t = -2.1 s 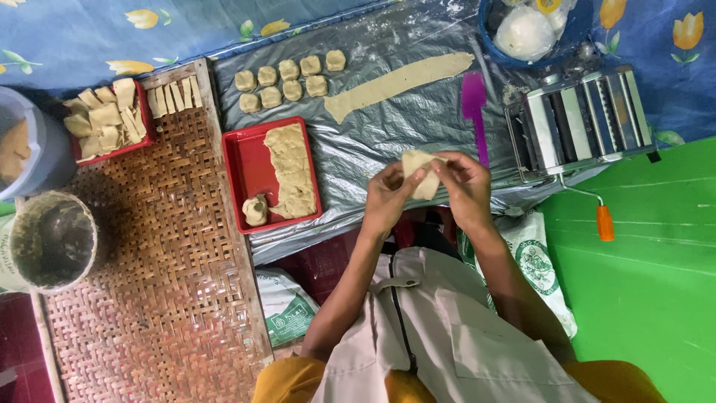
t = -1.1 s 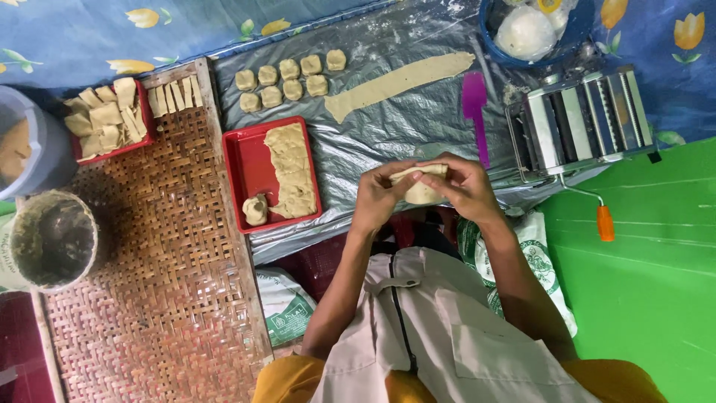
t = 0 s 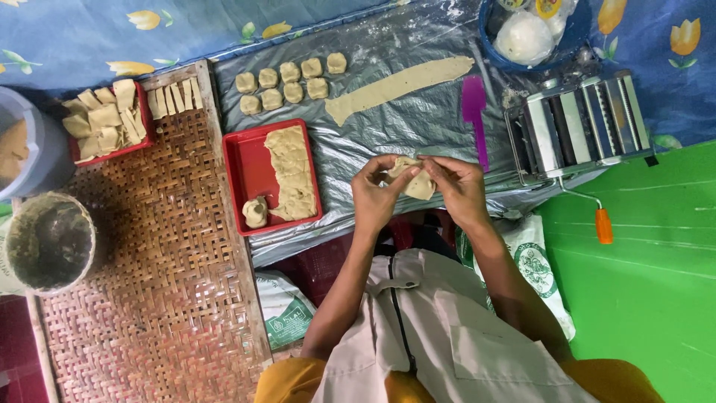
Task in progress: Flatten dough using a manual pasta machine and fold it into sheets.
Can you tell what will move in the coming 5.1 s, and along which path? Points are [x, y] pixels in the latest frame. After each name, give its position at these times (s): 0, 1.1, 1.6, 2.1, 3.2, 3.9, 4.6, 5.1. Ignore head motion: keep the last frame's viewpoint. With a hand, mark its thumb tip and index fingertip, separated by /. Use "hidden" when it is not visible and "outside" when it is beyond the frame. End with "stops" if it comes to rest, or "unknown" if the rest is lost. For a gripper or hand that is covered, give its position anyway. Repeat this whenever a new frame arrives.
flattened piece of dough: [412, 179] [412, 178] [408, 168] [419, 169] [409, 180] [423, 175] [486, 172] [554, 157]
left hand: [421, 173]/[404, 158] [399, 158]/[402, 157] [401, 162]/[399, 156] [423, 180]/[417, 171] [407, 167]/[391, 145] [415, 174]/[404, 162] [478, 168]/[467, 151] [552, 156]/[533, 139]
right hand: [426, 165]/[422, 158] [412, 179]/[415, 165] [424, 168]/[424, 161] [437, 159]/[435, 154] [415, 169]/[420, 142] [426, 177]/[443, 161] [486, 185]/[495, 169] [543, 173]/[555, 157]

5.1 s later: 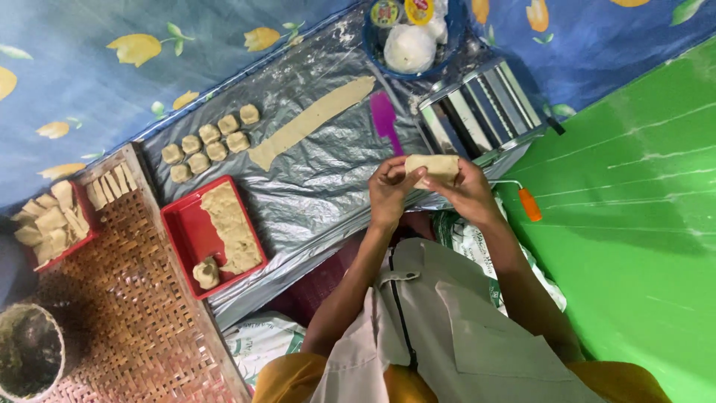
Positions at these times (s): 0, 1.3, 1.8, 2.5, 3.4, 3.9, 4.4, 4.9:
flattened piece of dough: [432, 169] [471, 122] [460, 128] [462, 129] [458, 128] [464, 130] [466, 116] [447, 125]
pasta machine crank with orange grip: [529, 204] hidden [517, 203] [507, 208] [524, 201] [464, 222] [442, 236] [456, 228]
left hand: [426, 170]/[411, 156] [473, 114]/[476, 104] [476, 118]/[477, 105] [473, 116]/[477, 113] [471, 110]/[474, 109] [474, 112]/[478, 108] [466, 88]/[465, 70] [407, 135]/[422, 135]
right hand: [425, 186]/[434, 168] [492, 120]/[508, 106] [513, 189]/[521, 188] [499, 193]/[510, 211] [510, 186]/[526, 212] [455, 212]/[460, 229] [431, 222]/[443, 243] [438, 217]/[461, 238]

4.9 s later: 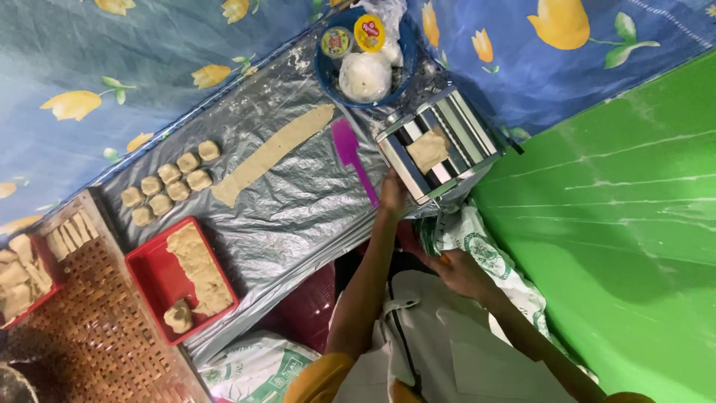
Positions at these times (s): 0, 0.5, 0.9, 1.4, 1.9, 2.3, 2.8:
flattened piece of dough: [427, 150] [427, 150] [427, 150] [427, 150] [436, 148] [423, 153] [413, 165]
pasta machine crank with orange grip: [446, 261] [496, 239] [517, 221] [510, 223] [453, 252] [466, 265] [529, 229]
left hand: [392, 166]/[407, 163] [405, 162]/[414, 160] [408, 169]/[418, 166] [421, 172]/[422, 167] [416, 170]/[417, 171] [390, 174]/[394, 176] [382, 183]/[386, 185]
right hand: [426, 258]/[451, 278] [476, 234]/[495, 256] [499, 217]/[516, 235] [497, 215]/[505, 232] [438, 249]/[448, 264] [450, 260]/[461, 280] [513, 227]/[524, 244]

